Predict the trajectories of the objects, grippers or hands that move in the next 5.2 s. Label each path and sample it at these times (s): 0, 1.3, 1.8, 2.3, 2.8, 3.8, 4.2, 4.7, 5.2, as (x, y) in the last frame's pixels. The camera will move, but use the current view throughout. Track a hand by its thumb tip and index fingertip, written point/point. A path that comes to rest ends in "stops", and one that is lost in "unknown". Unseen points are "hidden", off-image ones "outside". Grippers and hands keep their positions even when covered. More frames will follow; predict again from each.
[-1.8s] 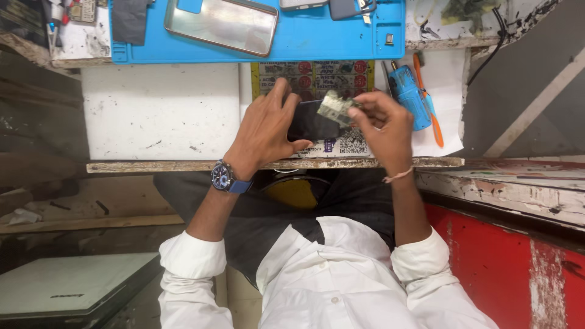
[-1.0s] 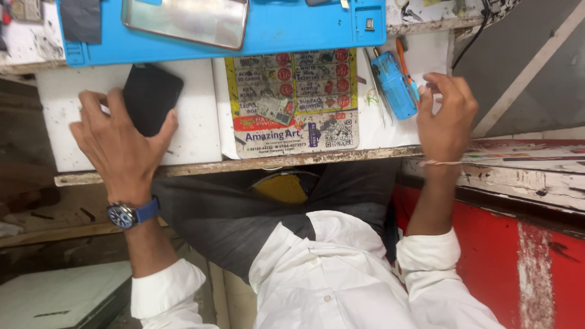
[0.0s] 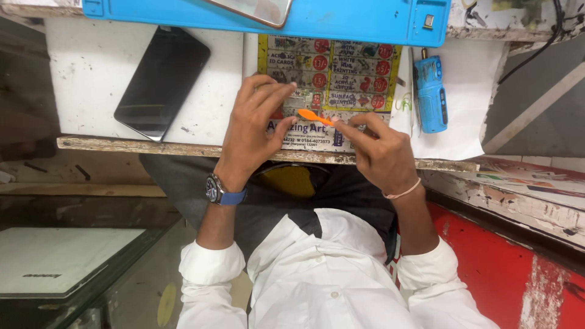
orange toothbrush: (346, 127) (354, 132) (348, 133) (346, 130) (331, 114) (324, 114) (328, 119) (349, 115) (337, 128)
left hand: (291, 122)/(292, 85) (292, 125)/(293, 96) (288, 126)/(292, 96) (281, 129)/(288, 115) (277, 134)/(286, 124) (282, 124)/(286, 88) (282, 121)/(286, 89) (287, 121)/(289, 95) (282, 126)/(285, 99)
right hand: (357, 137)/(341, 123) (366, 132)/(345, 117) (359, 131)/(340, 116) (363, 131)/(348, 115) (362, 130)/(346, 114) (353, 131)/(335, 115) (357, 136)/(340, 119) (366, 133)/(351, 114) (358, 132)/(342, 115)

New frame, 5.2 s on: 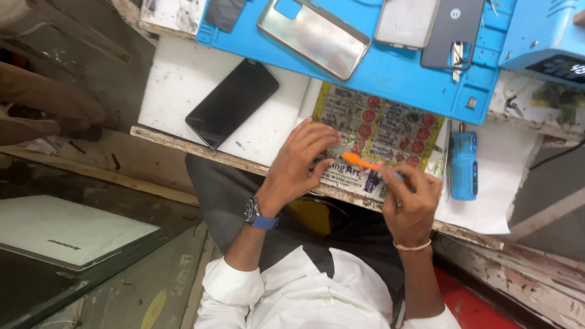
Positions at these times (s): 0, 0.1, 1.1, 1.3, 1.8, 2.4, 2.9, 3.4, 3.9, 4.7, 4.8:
small phone circuit board: (339, 151) (337, 151) (333, 157) (336, 156) (340, 152) (344, 148) (342, 146) (341, 146) (345, 138) (352, 137) (353, 140)
orange toothbrush: (388, 173) (387, 174) (383, 167) (386, 160) (396, 162) (394, 169) (388, 171) (392, 168) (393, 171) (399, 170) (405, 166)
left hand: (329, 163)/(338, 141) (329, 162)/(337, 140) (323, 170)/(328, 150) (326, 168)/(330, 149) (329, 165)/(332, 147) (334, 161)/(341, 141) (328, 158)/(337, 137) (328, 160)/(333, 141) (339, 156)/(338, 138) (342, 154)/(346, 136) (341, 154)/(344, 138)
right hand: (393, 183)/(383, 165) (392, 185)/(380, 166) (387, 177)/(379, 159) (390, 175)/(382, 157) (396, 166)/(387, 154) (398, 183)/(388, 164) (392, 182)/(383, 165) (393, 180)/(385, 162) (391, 179)/(387, 161) (397, 173)/(393, 160) (398, 172)/(396, 160)

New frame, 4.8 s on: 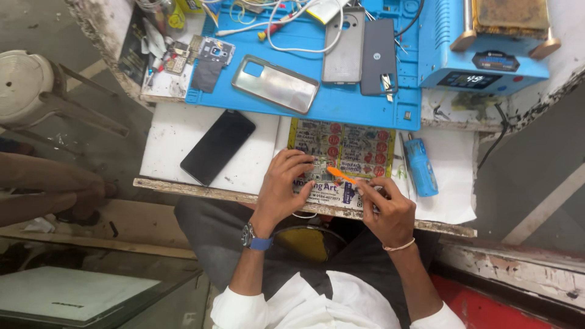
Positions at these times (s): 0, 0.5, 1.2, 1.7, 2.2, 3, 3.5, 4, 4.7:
orange toothbrush: (367, 186) (365, 187) (365, 191) (364, 193) (362, 195) (359, 197) (355, 199) (359, 195) (354, 198)
right hand: (363, 192)/(357, 181) (359, 190)/(356, 182) (358, 193)/(355, 183) (356, 194)/(353, 185) (356, 197)/(352, 187) (356, 198)/(352, 187) (349, 198)/(347, 190) (353, 194)/(350, 186) (350, 199)/(346, 190)

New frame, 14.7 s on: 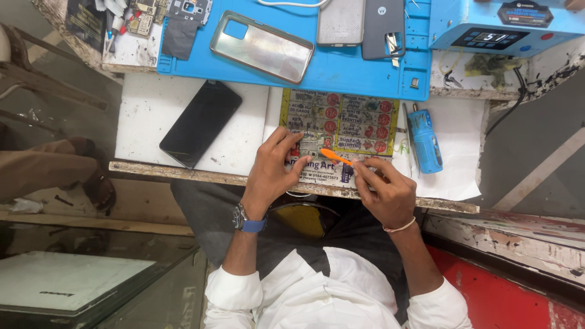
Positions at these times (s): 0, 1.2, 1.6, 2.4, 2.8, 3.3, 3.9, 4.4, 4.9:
left hand: (309, 158)/(303, 133) (306, 157)/(303, 133) (307, 158)/(303, 134) (307, 158)/(304, 134) (307, 155)/(305, 134) (306, 154)/(303, 134) (306, 154)/(303, 135) (304, 152)/(303, 135) (298, 149)/(301, 134)
right hand: (357, 169)/(355, 158) (353, 172)/(351, 166) (356, 169)/(354, 160) (358, 169)/(356, 159) (352, 174)/(350, 164) (369, 174)/(364, 157) (373, 174)/(359, 159) (367, 176)/(354, 163) (365, 175)/(359, 162)

